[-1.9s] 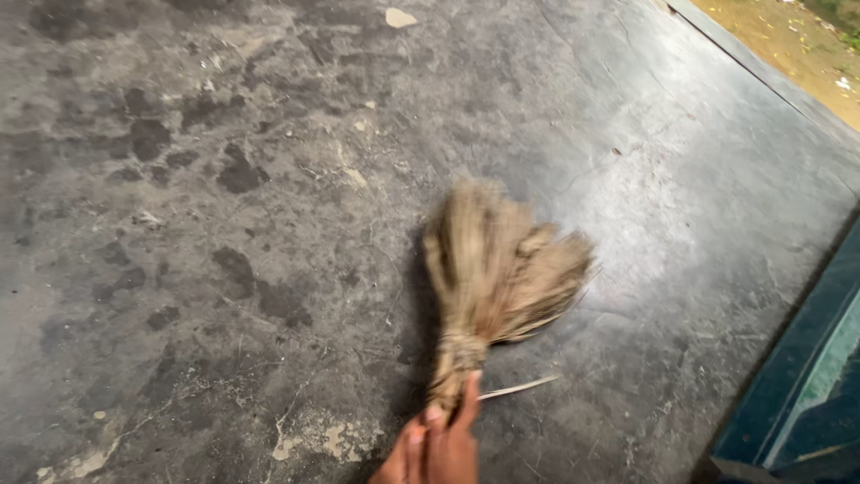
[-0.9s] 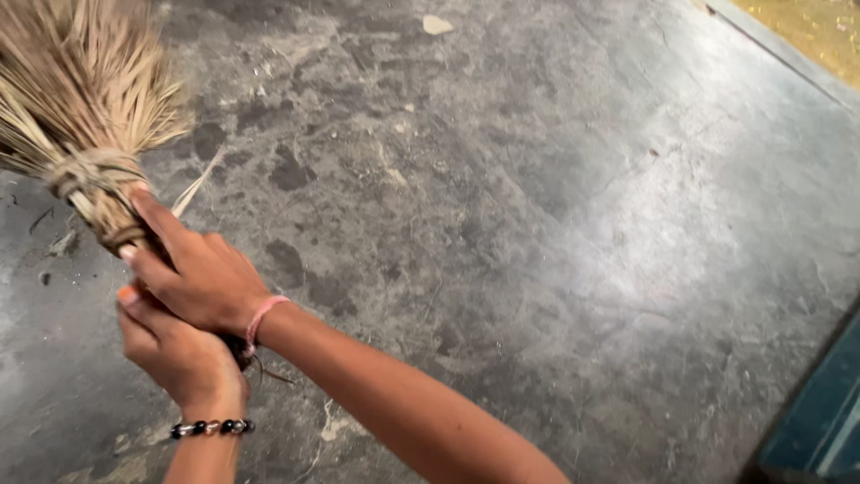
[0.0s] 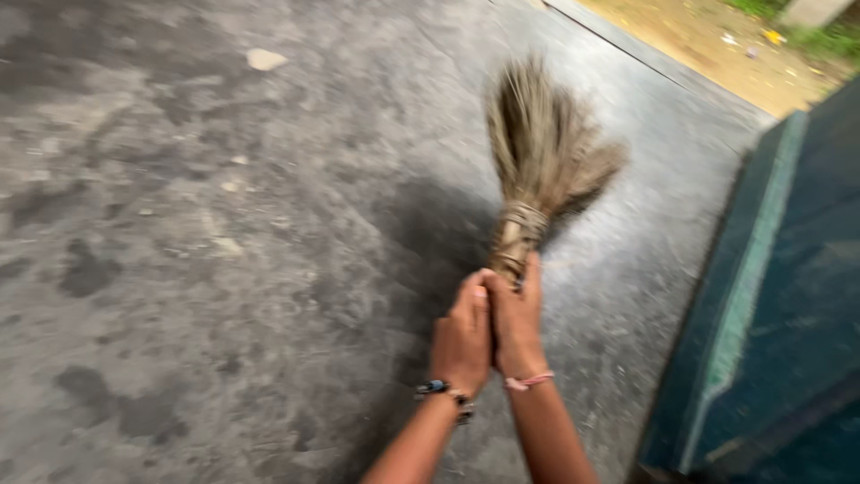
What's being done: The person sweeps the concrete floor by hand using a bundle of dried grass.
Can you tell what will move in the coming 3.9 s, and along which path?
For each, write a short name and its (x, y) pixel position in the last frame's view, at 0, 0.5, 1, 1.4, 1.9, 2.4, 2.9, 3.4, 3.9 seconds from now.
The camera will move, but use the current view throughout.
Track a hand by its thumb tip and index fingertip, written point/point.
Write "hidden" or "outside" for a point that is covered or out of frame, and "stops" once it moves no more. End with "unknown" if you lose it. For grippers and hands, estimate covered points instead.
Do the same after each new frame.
dried grass hand broom: (533, 186) (453, 211) (509, 163) (557, 179) (251, 195) (532, 210) (343, 190) (355, 170) (473, 185)
left hand: (477, 288)/(482, 273) (474, 286)/(476, 284) (467, 278)/(490, 285) (516, 245)/(521, 248) (288, 285)/(305, 282) (478, 285)/(489, 284) (345, 289)/(369, 287) (355, 308)/(372, 292) (429, 268)/(443, 273)
right hand: (489, 274)/(504, 252) (446, 280)/(459, 273) (486, 246)/(496, 229) (525, 221)/(545, 219) (279, 262)/(303, 219) (496, 257)/(534, 243) (343, 259)/(360, 228) (357, 264)/(388, 216) (440, 242)/(483, 221)

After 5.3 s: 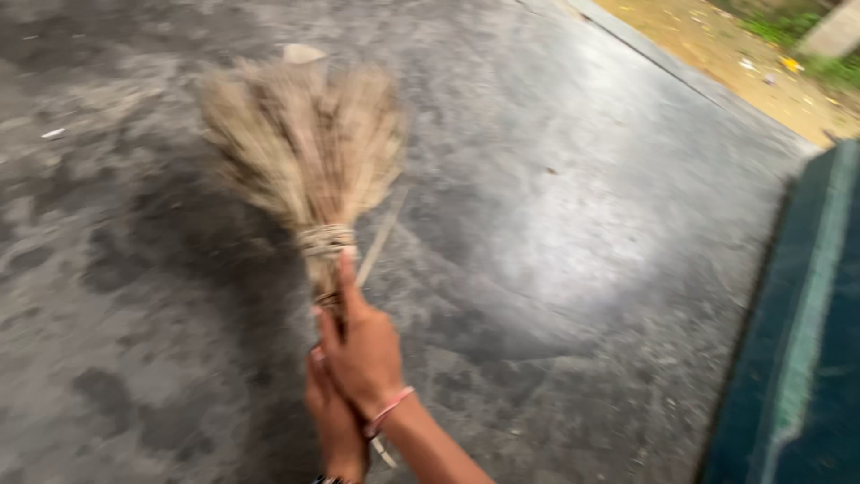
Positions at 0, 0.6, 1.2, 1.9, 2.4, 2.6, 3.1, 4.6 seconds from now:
dried grass hand broom: (317, 195) (475, 212) (94, 220) (83, 210) (86, 169) (121, 213) (355, 111) (496, 177)
left hand: (313, 355)/(341, 342) (430, 325)/(433, 330) (267, 275)/(277, 273) (126, 306)/(121, 289) (114, 324)/(110, 293) (142, 302)/(160, 286) (332, 210)/(369, 225) (484, 277)/(472, 260)
right hand: (315, 313)/(343, 247) (448, 280)/(483, 246) (114, 294)/(147, 268) (116, 275)/(135, 290) (131, 281)/(159, 274) (157, 275)/(191, 275) (349, 197)/(370, 192) (486, 250)/(480, 250)

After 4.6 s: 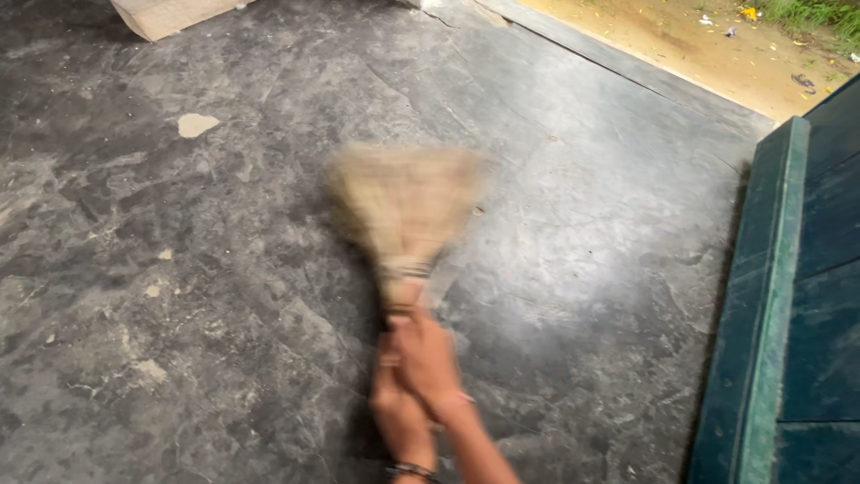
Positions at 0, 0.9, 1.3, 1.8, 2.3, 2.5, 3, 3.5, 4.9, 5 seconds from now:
dried grass hand broom: (404, 235) (566, 239) (480, 181) (513, 212) (400, 154) (442, 190) (166, 171) (169, 67) (549, 163) (570, 177)
left hand: (400, 355)/(389, 333) (512, 337)/(513, 333) (474, 288)/(484, 302) (467, 299)/(480, 301) (374, 254)/(390, 247) (393, 261)/(411, 260) (205, 255)/(225, 246) (166, 207)/(193, 202) (470, 212)/(482, 205) (499, 220)/(510, 216)
right hand: (403, 319)/(401, 314) (529, 310)/(553, 284) (484, 268)/(502, 237) (480, 274)/(503, 252) (378, 241)/(409, 209) (400, 251)/(447, 236) (189, 244)/(201, 209) (170, 180)/(186, 143) (494, 204)/(520, 205) (519, 216)/(541, 216)

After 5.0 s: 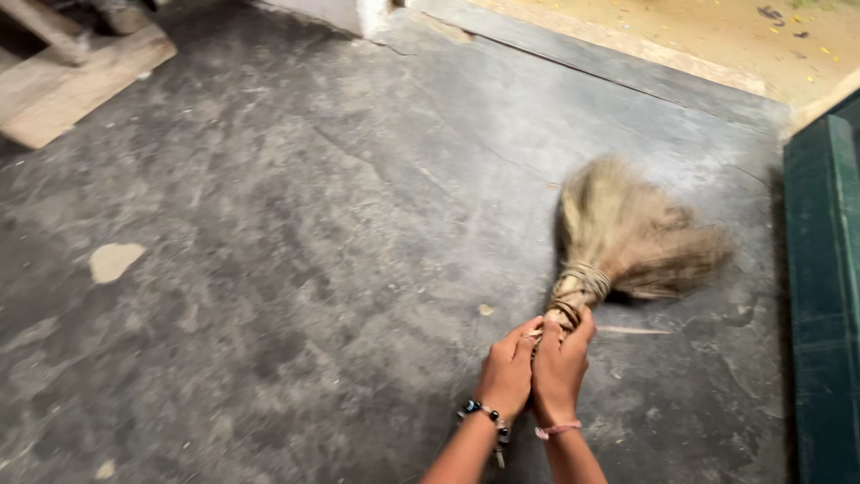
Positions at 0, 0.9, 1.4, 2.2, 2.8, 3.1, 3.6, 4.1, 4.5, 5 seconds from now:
dried grass hand broom: (602, 258) (575, 147) (698, 248) (562, 191) (615, 170) (448, 137) (581, 132) (418, 135) (622, 102) (569, 86)
left hand: (525, 333)/(536, 317) (556, 240)/(561, 229) (632, 340)/(633, 332) (522, 279)/(527, 282) (541, 223)/(551, 222) (474, 211)/(483, 210) (518, 204)/(525, 198) (436, 223)/(439, 218) (566, 183)/(562, 193) (522, 150)/(526, 165)
right hand: (547, 316)/(571, 305) (567, 219)/(583, 197) (648, 327)/(666, 315) (539, 256)/(537, 250) (564, 211)/(585, 209) (465, 198)/(475, 174) (541, 193)/(556, 181) (436, 194)/(448, 176) (581, 167)/(596, 159) (534, 130)/(545, 133)

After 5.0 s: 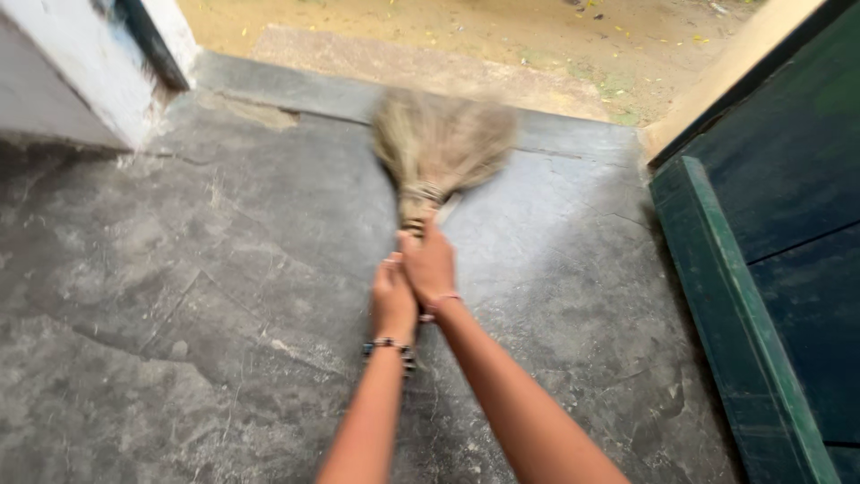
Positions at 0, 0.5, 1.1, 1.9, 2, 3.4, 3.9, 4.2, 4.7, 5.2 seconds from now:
dried grass hand broom: (430, 168) (37, 337) outside outside outside outside outside outside outside outside
left hand: (396, 260)/(407, 268) (114, 464)/(156, 447) outside/(16, 374) outside outside (1, 313)/outside outside outside outside outside
right hand: (404, 234)/(417, 228) (94, 441)/(111, 370) outside outside outside outside outside outside outside outside

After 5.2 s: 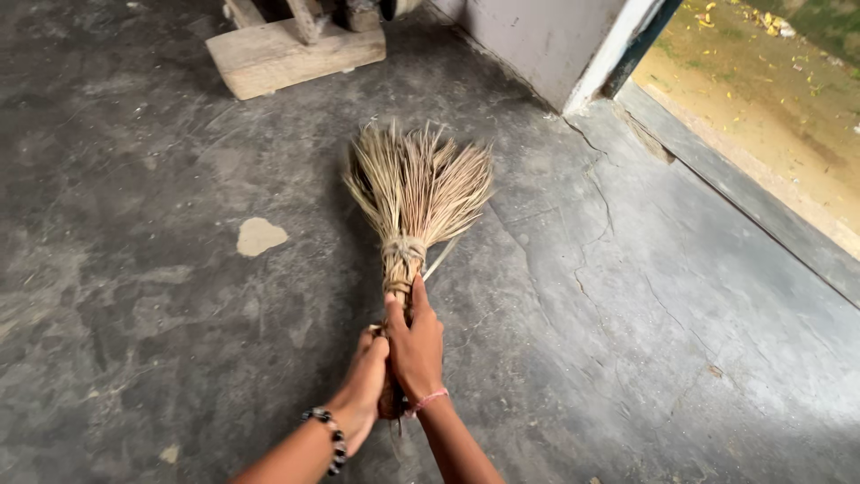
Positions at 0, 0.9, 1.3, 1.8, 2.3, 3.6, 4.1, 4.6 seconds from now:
dried grass hand broom: (408, 218) outside (69, 279) (50, 314) (347, 306) (273, 314) (654, 472) (303, 290)
left hand: (385, 343)/(394, 328) (10, 369)/outside (147, 435)/(91, 403) outside/(79, 459) outside/(354, 468) outside/(301, 455) outside (344, 412)/(344, 380)
right hand: (387, 296)/(410, 274) outside/(72, 260) (126, 358)/(172, 343) (108, 415)/(151, 386) (332, 465)/(375, 418) (294, 460)/(327, 397) outside (338, 363)/(352, 319)

